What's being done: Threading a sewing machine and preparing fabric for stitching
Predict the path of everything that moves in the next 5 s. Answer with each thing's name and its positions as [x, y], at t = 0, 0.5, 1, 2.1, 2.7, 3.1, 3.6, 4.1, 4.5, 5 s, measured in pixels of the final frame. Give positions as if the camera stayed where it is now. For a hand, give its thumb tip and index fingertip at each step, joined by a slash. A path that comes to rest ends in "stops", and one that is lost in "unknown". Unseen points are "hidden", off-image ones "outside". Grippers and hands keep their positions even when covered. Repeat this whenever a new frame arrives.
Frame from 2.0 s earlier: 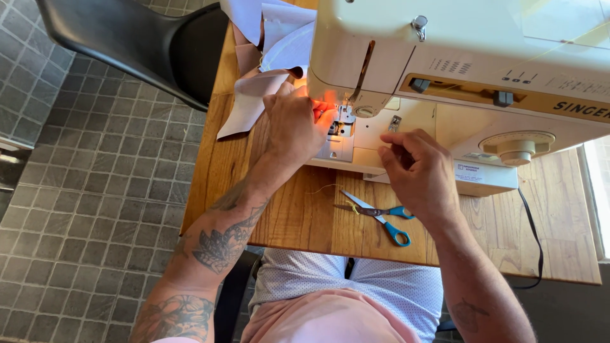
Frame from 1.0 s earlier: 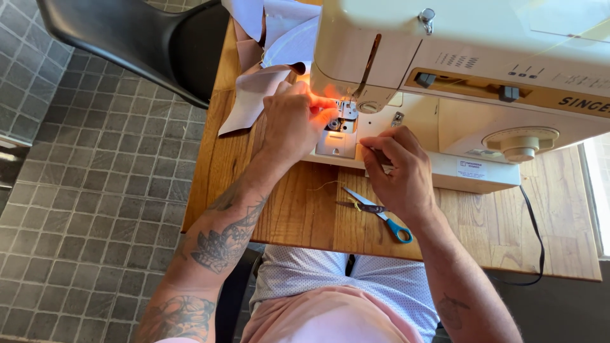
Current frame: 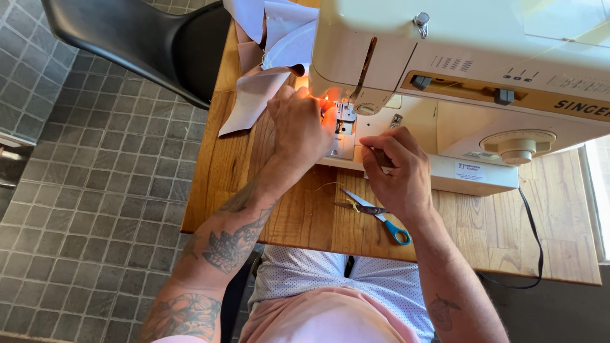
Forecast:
left hand: [330, 111]/[324, 116] [302, 84]/[300, 88] [328, 112]/[311, 101] [328, 108]/[319, 92] [301, 88]/[301, 89] [310, 114]/[311, 119] [311, 132]/[321, 127] [311, 135]/[324, 127] [317, 132]/[323, 127] [325, 119]/[318, 124]
right hand: [367, 146]/[366, 140] [368, 147]/[364, 140] [368, 147]/[365, 139] [369, 148]/[366, 140] [358, 144]/[359, 136] [335, 130]/[332, 133] [337, 134]/[333, 137] [350, 136]/[349, 140] [393, 160]/[392, 161] [346, 129]/[346, 121]

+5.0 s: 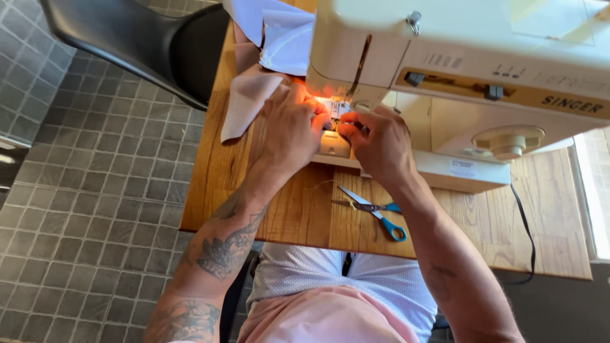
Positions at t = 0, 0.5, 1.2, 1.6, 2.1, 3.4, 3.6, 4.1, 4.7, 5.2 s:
left hand: [325, 117]/[318, 121] [317, 109]/[313, 112] [331, 118]/[326, 126] [313, 108]/[299, 117] [311, 92]/[308, 103] [317, 124]/[319, 125] [314, 126]/[321, 126] [315, 124]/[322, 126] [314, 133]/[319, 130] [324, 116]/[320, 118]
right hand: [345, 126]/[346, 119] [337, 139]/[348, 141] [355, 179]/[377, 199] [354, 174]/[369, 179] [327, 139]/[334, 126] [341, 130]/[345, 133] [343, 129]/[345, 135] [334, 132]/[347, 142] [338, 137]/[344, 142] [353, 129]/[349, 125]

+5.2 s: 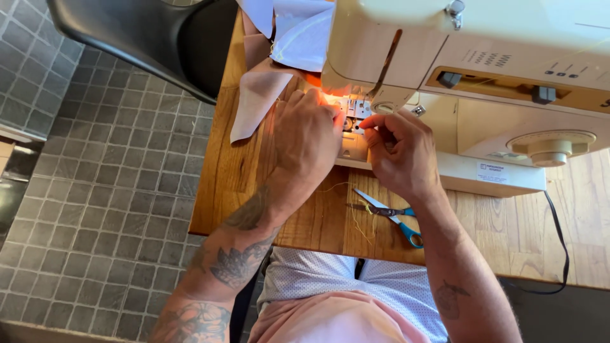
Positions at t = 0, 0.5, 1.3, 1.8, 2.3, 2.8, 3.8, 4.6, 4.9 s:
blue-handled scissors: [386, 212] [386, 212] [386, 212] [386, 212] [386, 212] [388, 229] [275, 112] [367, 222] [389, 228]
lavender and brown fabric: [274, 52] [274, 52] [274, 52] [274, 52] [273, 34] [266, 39] [265, 41] [266, 51] [266, 51]
left hand: [337, 116]/[333, 119] [327, 115]/[320, 117] [332, 125]/[327, 125] [323, 114]/[315, 121] [320, 77]/[318, 80] [263, 56]/[262, 70] [256, 58]/[251, 73] [321, 107]/[316, 95] [335, 104]/[313, 104]
right hand: [369, 132]/[365, 128] [370, 130]/[367, 127] [371, 132]/[367, 126] [372, 131]/[367, 127] [379, 130]/[369, 131] [415, 264]/[405, 228] [276, 114]/[274, 115] [387, 249]/[384, 223] [418, 250]/[404, 241]

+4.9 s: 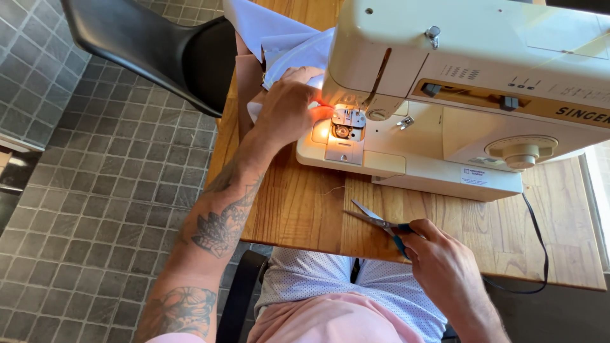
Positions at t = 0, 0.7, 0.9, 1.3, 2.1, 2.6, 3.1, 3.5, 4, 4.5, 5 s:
small clear thread bobbin: [342, 131] [342, 131] [342, 131] [342, 131] [342, 131] [342, 131] [342, 131] [342, 131] [342, 131] [359, 137] [351, 154]
left hand: [334, 112]/[315, 111] [292, 106]/[284, 109] [290, 104]/[286, 105] [288, 118]/[283, 121] [280, 138]/[278, 142] [263, 141]/[263, 147] [267, 143]/[266, 148] [325, 122]/[324, 115] [312, 104]/[306, 110] [292, 101]/[289, 104] [306, 123]/[305, 118]
right hand: [412, 246]/[399, 238] [414, 242]/[398, 228] [390, 226]/[390, 219] [361, 165]/[364, 162] [350, 155]/[359, 137] [368, 146]/[364, 137] [366, 138]/[358, 132] [369, 136]/[363, 131] [366, 138]/[359, 131] [369, 134]/[353, 130] [336, 163]/[343, 143]

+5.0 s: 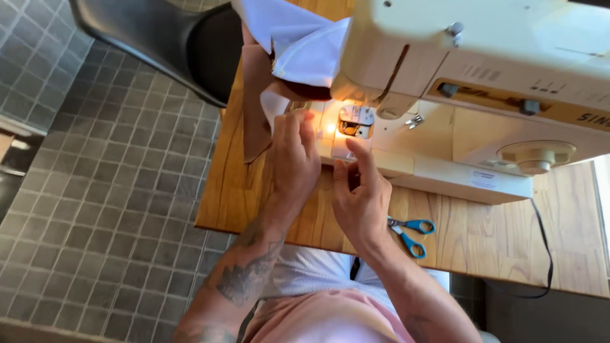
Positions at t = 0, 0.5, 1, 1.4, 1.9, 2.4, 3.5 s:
small clear thread bobbin: [357, 155] [347, 177] [334, 204] [349, 225] [372, 248] [393, 273] [362, 207]
left hand: [312, 121]/[311, 116] [345, 167]/[337, 155] [340, 221]/[341, 198] [347, 238]/[359, 218] [372, 255]/[376, 245] [393, 274]/[402, 266] [364, 209]/[362, 205]
right hand: [341, 163]/[349, 143] [354, 189]/[360, 144] [415, 261]/[413, 253] [502, 270]/[505, 265] [564, 260]/[573, 264] outside [409, 235]/[419, 212]

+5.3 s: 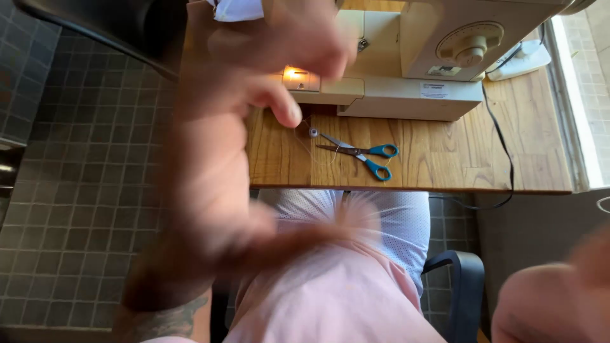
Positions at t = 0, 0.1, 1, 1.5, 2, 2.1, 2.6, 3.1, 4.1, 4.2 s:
small clear thread bobbin: [314, 132] [320, 136] [346, 149] [375, 181] [360, 161] [364, 173] [372, 169] [382, 176] [382, 189] [381, 187]
left hand: [363, 172]/[338, 87] [342, 139]/[333, 119] [348, 158]/[352, 142] [371, 191]/[377, 172] [362, 172]/[365, 156] [366, 178]/[370, 162] [371, 180]/[379, 162] [380, 183]/[387, 170] [379, 197]/[388, 184] [379, 195]/[388, 181]
right hand: [506, 182]/[541, 130] [463, 172]/[497, 126] [351, 192]/[353, 162] [387, 162]/[380, 163] [365, 193]/[362, 190] [365, 201]/[365, 199] [371, 189]/[370, 187] [392, 170]/[390, 168] [391, 184]/[393, 187] [391, 185]/[394, 185]

